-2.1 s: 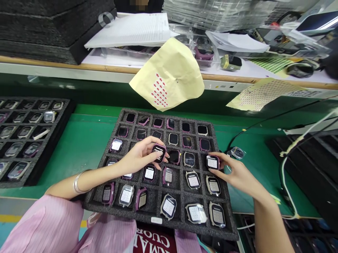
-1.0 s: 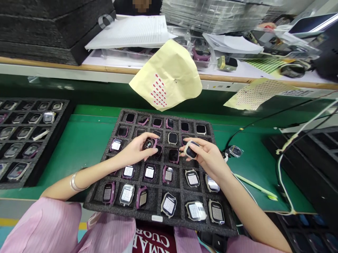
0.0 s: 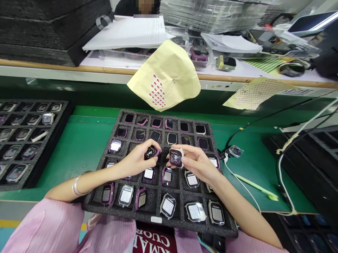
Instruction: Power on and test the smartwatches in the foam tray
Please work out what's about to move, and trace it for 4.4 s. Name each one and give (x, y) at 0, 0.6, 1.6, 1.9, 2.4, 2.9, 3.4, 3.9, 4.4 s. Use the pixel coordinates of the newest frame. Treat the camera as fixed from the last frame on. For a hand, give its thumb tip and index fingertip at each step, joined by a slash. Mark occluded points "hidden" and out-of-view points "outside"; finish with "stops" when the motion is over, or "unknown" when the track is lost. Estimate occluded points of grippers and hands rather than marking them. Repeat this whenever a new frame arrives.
purple smartwatch: (152, 153) (150, 148) (149, 145) (153, 144) (156, 149) (157, 151) (156, 150) (152, 149) (151, 147)
beige smartwatch: (176, 157) (178, 155) (178, 152) (174, 148) (176, 151) (175, 153) (181, 156) (192, 158) (193, 158)
left hand: (155, 157)/(160, 152) (154, 153)/(157, 147) (155, 149)/(157, 142) (160, 154)/(159, 137) (156, 152)/(161, 142) (157, 153)/(162, 143) (161, 152)/(162, 144) (157, 155)/(158, 142) (157, 154)/(159, 140)
right hand: (181, 159)/(172, 146) (181, 155)/(174, 144) (181, 152)/(175, 142) (179, 148)/(171, 139) (176, 152)/(172, 138) (175, 153)/(170, 140) (181, 167)/(176, 143) (188, 161)/(184, 149) (164, 163)/(163, 162)

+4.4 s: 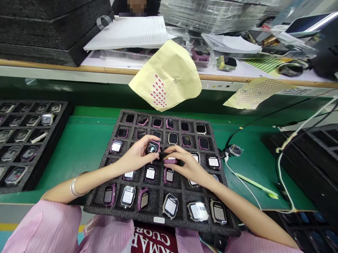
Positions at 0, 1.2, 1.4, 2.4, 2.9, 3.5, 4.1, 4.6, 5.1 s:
purple smartwatch: (170, 160) (171, 153) (171, 153) (175, 153) (175, 152) (173, 151) (174, 150) (177, 152) (178, 148)
left hand: (159, 154)/(160, 140) (159, 154)/(161, 141) (155, 155)/(160, 147) (155, 154)/(158, 149) (155, 153)/(158, 148) (158, 149)/(160, 139) (154, 154)/(159, 138) (161, 151)/(161, 144) (160, 150)/(160, 143)
right hand: (166, 163)/(164, 162) (175, 154)/(168, 143) (174, 154)/(168, 144) (177, 153)/(172, 143) (178, 152)/(173, 142) (179, 148)/(169, 138) (176, 161)/(170, 138) (176, 154)/(172, 139) (184, 149)/(175, 134)

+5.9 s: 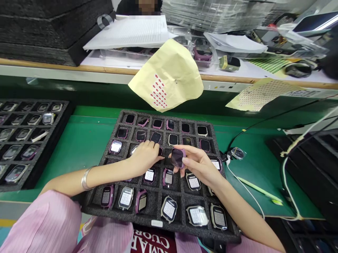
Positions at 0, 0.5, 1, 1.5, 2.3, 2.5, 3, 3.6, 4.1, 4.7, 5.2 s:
purple smartwatch: (178, 158) (180, 154) (176, 154) (176, 155) (176, 156) (177, 155) (178, 156) (177, 151) (179, 154) (181, 157) (175, 155)
purple smartwatch: (158, 152) (157, 144) (155, 149) (156, 149) (156, 150) (156, 149) (155, 149) (158, 148) (160, 152) stops
left hand: (161, 155)/(157, 151) (164, 143)/(163, 143) (160, 154)/(163, 143) (161, 155)/(164, 144) (162, 157)/(166, 145) (161, 156)/(165, 144) (161, 156)/(166, 144) (158, 153)/(161, 138) (159, 157)/(167, 142) (165, 155)/(167, 145) (165, 152)/(166, 145)
right hand: (181, 158)/(174, 146) (184, 156)/(177, 142) (179, 156)/(173, 143) (178, 157)/(173, 143) (178, 158)/(172, 145) (178, 157)/(172, 144) (179, 157)/(172, 144) (180, 153)/(174, 140) (180, 155)/(176, 141) (184, 151)/(176, 143) (172, 162)/(169, 142)

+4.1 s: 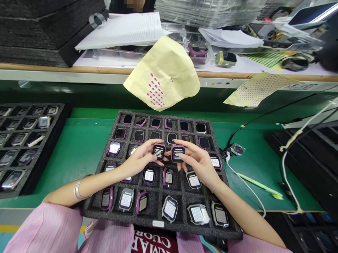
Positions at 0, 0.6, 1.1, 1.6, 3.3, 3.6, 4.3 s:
purple smartwatch: (178, 153) (180, 156) (174, 153) (171, 165) stops
purple smartwatch: (158, 151) (159, 152) (157, 153) (153, 155) hidden (151, 162) (151, 162)
purple smartwatch: (120, 134) (120, 134) (120, 134) (120, 134) (125, 120) (126, 126) (143, 140)
purple smartwatch: (204, 143) (204, 143) (204, 143) hidden hidden (179, 127) (178, 143)
left hand: (158, 157)/(165, 141) (163, 155)/(165, 145) (163, 151)/(164, 145) (156, 162)/(160, 145) (134, 113)/(142, 109) (141, 129)/(145, 117) (151, 145)/(153, 126)
right hand: (179, 154)/(174, 140) (183, 149)/(174, 142) (171, 161)/(167, 141) (184, 154)/(182, 144) unknown

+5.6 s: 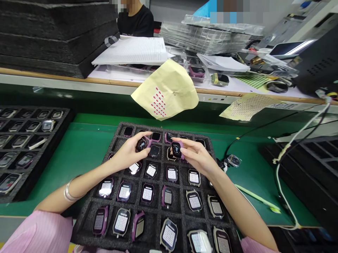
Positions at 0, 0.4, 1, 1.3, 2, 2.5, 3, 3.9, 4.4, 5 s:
purple smartwatch: (142, 145) (140, 146) (150, 149) (154, 150) (149, 151) (149, 153) (146, 149) (145, 146) (146, 146) (154, 153)
purple smartwatch: (176, 150) (179, 151) (171, 151) (173, 152) (169, 156) (171, 158) (173, 157) (174, 156) (172, 153) (172, 156)
left hand: (148, 149)/(153, 135) (145, 150)/(153, 137) (152, 149)/(156, 141) (153, 153)/(160, 141) (156, 157)/(158, 143) (154, 158)/(159, 146) (151, 154)/(156, 144) (151, 151)/(154, 142) (154, 150)/(154, 140) (152, 157)/(161, 142)
right hand: (178, 149)/(171, 139) (181, 150)/(173, 140) (175, 150)/(167, 139) (176, 152)/(170, 140) (174, 157)/(167, 143) (174, 162)/(168, 149) (176, 161)/(171, 150) (175, 158)/(170, 148) (177, 152)/(169, 143) (176, 154)/(168, 142)

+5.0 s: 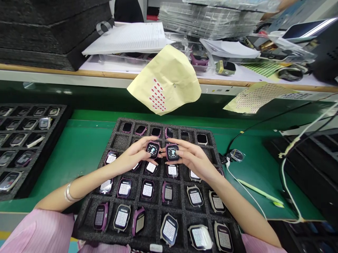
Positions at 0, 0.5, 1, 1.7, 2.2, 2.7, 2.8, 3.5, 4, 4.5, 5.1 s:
purple smartwatch: (153, 150) (154, 152) (150, 152) (126, 141) (121, 142) (115, 143) stops
purple smartwatch: (172, 153) (172, 154) (175, 156) (204, 153) hidden hidden hidden hidden hidden hidden hidden
purple smartwatch: hidden hidden hidden (137, 145) (139, 144) (141, 142) (143, 140) (145, 147) stops
purple smartwatch: hidden hidden hidden (186, 152) (185, 149) (189, 141) (178, 139) (169, 153) stops
left hand: (151, 154)/(160, 138) (154, 156)/(162, 141) (157, 152)/(161, 142) (134, 148)/(134, 133) (138, 144)/(135, 143) (146, 137)/(147, 140) (148, 135)/(151, 135) (152, 151)/(155, 139) stops
right hand: (176, 151)/(168, 138) (173, 153)/(168, 141) (182, 147)/(170, 141) (201, 157)/(199, 144) (183, 150)/(185, 145) (188, 135)/(184, 131) (183, 135)/(177, 129) (175, 154)/(165, 141) (173, 157)/(167, 143) stops

